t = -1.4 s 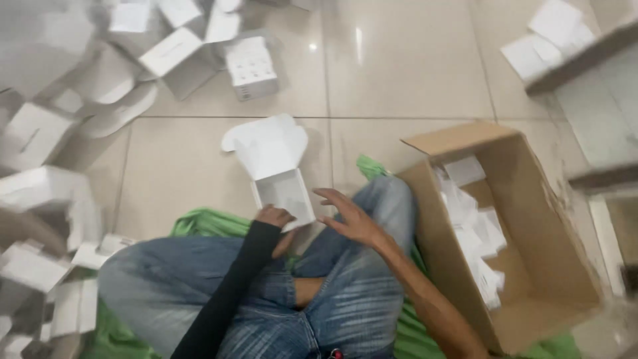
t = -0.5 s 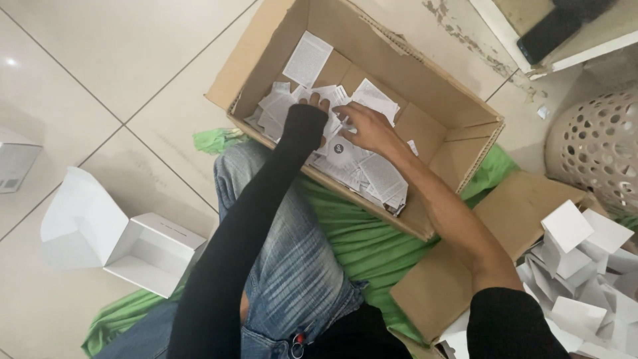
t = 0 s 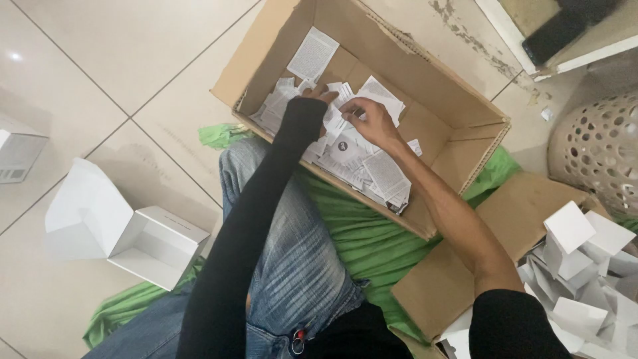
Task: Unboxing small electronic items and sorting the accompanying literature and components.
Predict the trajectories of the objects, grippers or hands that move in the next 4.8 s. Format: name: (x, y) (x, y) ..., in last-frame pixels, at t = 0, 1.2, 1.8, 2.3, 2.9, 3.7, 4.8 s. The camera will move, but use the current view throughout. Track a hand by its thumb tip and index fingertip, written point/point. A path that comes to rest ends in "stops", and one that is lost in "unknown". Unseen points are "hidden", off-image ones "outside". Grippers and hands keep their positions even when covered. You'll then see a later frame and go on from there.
bunch of white Jio leaflets: (337, 105) (335, 99) (344, 80) (335, 86) (337, 84) (247, 70) (140, 282)
left hand: (322, 123)/(331, 94) (319, 89)/(314, 63) (306, 76)/(293, 62) (296, 67)/(296, 68) (316, 69)/(315, 66) (257, 91)/(250, 89) (152, 286)/(139, 275)
right hand: (345, 118)/(343, 112) (352, 95)/(354, 88) (375, 79)/(378, 70) (373, 82)/(372, 72) (362, 86)/(366, 86) (295, 112)/(291, 100) (189, 246)/(178, 244)

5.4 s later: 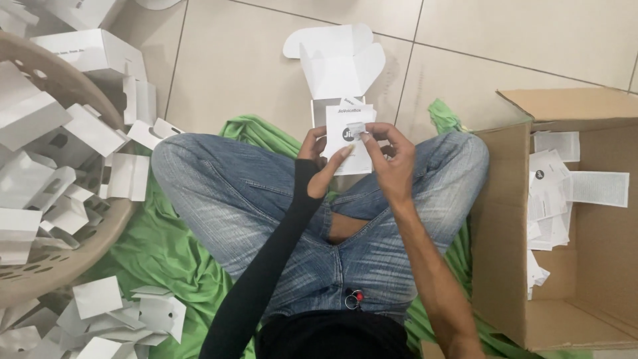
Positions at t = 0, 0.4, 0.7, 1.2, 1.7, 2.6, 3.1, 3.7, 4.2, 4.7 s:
bunch of white Jio leaflets: (350, 138) (345, 140) (338, 141) (339, 145) (335, 126) (342, 140) (342, 140) (342, 140) hidden hidden
folded white cardboard insert: hidden hidden hidden hidden hidden outside outside (190, 202) (339, 134) (332, 132)
left hand: (348, 151)/(340, 131) (335, 150)/(330, 138) (326, 144)/(329, 132) (327, 143)/(332, 134) (327, 120)/(325, 108) (40, 205)/outside (62, 250)/outside (171, 196)/(154, 177) (324, 127)/(317, 112) (313, 121)/(313, 114)
right hand: (365, 137)/(364, 130) (361, 141)/(361, 133) (351, 148)/(351, 137) (352, 145)/(350, 135) (352, 133)/(358, 112) (98, 163)/(73, 141) (47, 222)/(24, 223) (240, 191)/(225, 169) (359, 124)/(356, 106) (344, 121)/(340, 119)

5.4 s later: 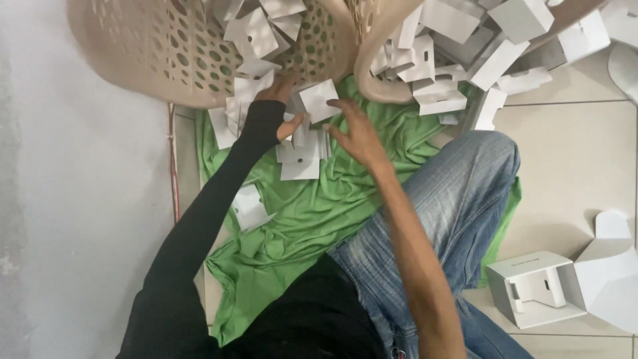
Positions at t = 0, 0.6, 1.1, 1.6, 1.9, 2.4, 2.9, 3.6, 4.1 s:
square white insert with notches: (319, 101) (424, 210) outside (589, 336) (581, 327) (576, 318) (577, 321) (586, 323) (584, 322)
left hand: (303, 115)/(296, 76) (405, 186)/(441, 152) (503, 324)/(548, 312) (563, 315)/(604, 299) (555, 310)/(602, 298) (549, 302)/(595, 292) (549, 301)/(598, 294) (557, 306)/(608, 299) (558, 305)/(610, 297)
right hand: (329, 128)/(333, 104) (460, 260)/(468, 249) outside outside/(630, 353) (558, 350)/(609, 340) (551, 338)/(603, 331) (556, 344)/(605, 338) (561, 346)/(612, 339) (562, 345)/(607, 337)

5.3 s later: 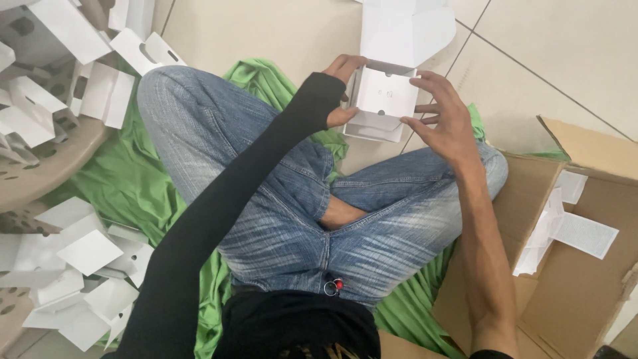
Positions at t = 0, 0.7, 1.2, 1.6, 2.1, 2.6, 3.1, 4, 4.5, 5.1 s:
white flip-lid product box: (394, 60) (374, 88) (392, 107) (398, 118) (393, 119) (380, 121) (389, 110) (398, 119) (424, 116) (540, 76)
square white insert with notches: (386, 95) (379, 116) (379, 116) hidden hidden hidden hidden hidden hidden hidden
left hand: (358, 110)/(364, 59) (364, 94)/(332, 44) (376, 103)/(375, 71) (391, 113)/(376, 67) (389, 123)/(378, 74) (339, 98)/(344, 61) (365, 131)/(349, 96) (367, 136)/(355, 107) (385, 115)/(373, 92) (458, 102)/(487, 57)
right hand: (401, 122)/(411, 81) (396, 89)/(423, 66) (427, 99)/(444, 77) (421, 118)/(435, 87) (413, 118)/(432, 89) (451, 125)/(446, 98) (409, 137)/(419, 116) (398, 149)/(410, 130) (440, 130)/(441, 116) (520, 120)/(532, 104)

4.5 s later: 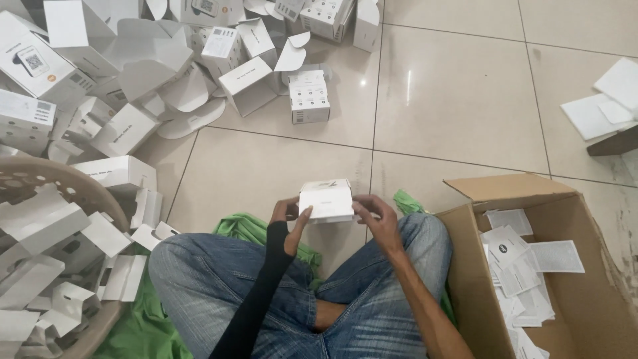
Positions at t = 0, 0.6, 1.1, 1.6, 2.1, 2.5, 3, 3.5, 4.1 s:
white flip-lid product box: (326, 201) (396, 155) outside outside outside outside outside outside hidden
white flip-lid product box: (309, 96) (309, 96) (309, 96) (309, 96) (298, 90) (310, 212) (321, 198) (309, 187) (300, 174)
left hand: (309, 209)/(299, 197) (366, 185)/(369, 153) (389, 163)/(388, 122) (301, 199)/(294, 164) (285, 96)/(269, 81) (291, 197)/(280, 188) (307, 226)/(298, 197) (272, 156)/(251, 127) (506, 254)/(534, 243)
right hand: (354, 208)/(355, 199) (411, 184)/(412, 171) (380, 184)/(394, 153) (363, 193)/(361, 180) (308, 101)/(326, 90) (327, 193)/(332, 186) (336, 223)/(347, 194) (337, 232)/(338, 216) (554, 299)/(558, 288)

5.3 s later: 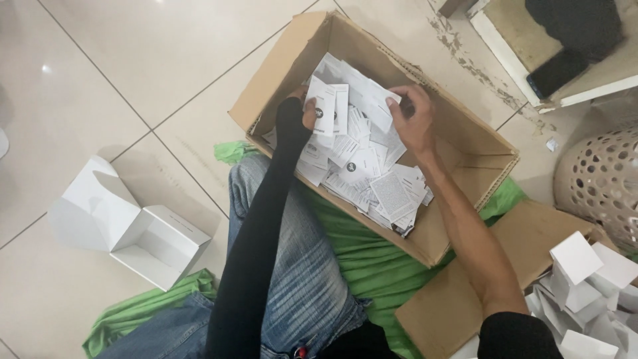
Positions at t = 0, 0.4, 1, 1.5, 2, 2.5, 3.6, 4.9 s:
folded white Jio leaflet: (347, 102) (349, 106) (346, 123) (339, 113) (259, 166) (190, 280) outside outside
left hand: (312, 100)/(308, 91) (317, 96)/(320, 90) (334, 103)/(341, 100) (336, 104)/(334, 104) (262, 166)/(264, 151) (226, 234)/(231, 217) (153, 319)/(106, 327) outside
right hand: (387, 104)/(389, 96) (392, 97)/(387, 93) (375, 107)/(368, 103) (366, 105)/(356, 96) (372, 196)/(362, 179) (233, 234)/(222, 220) (136, 309)/(111, 293) outside

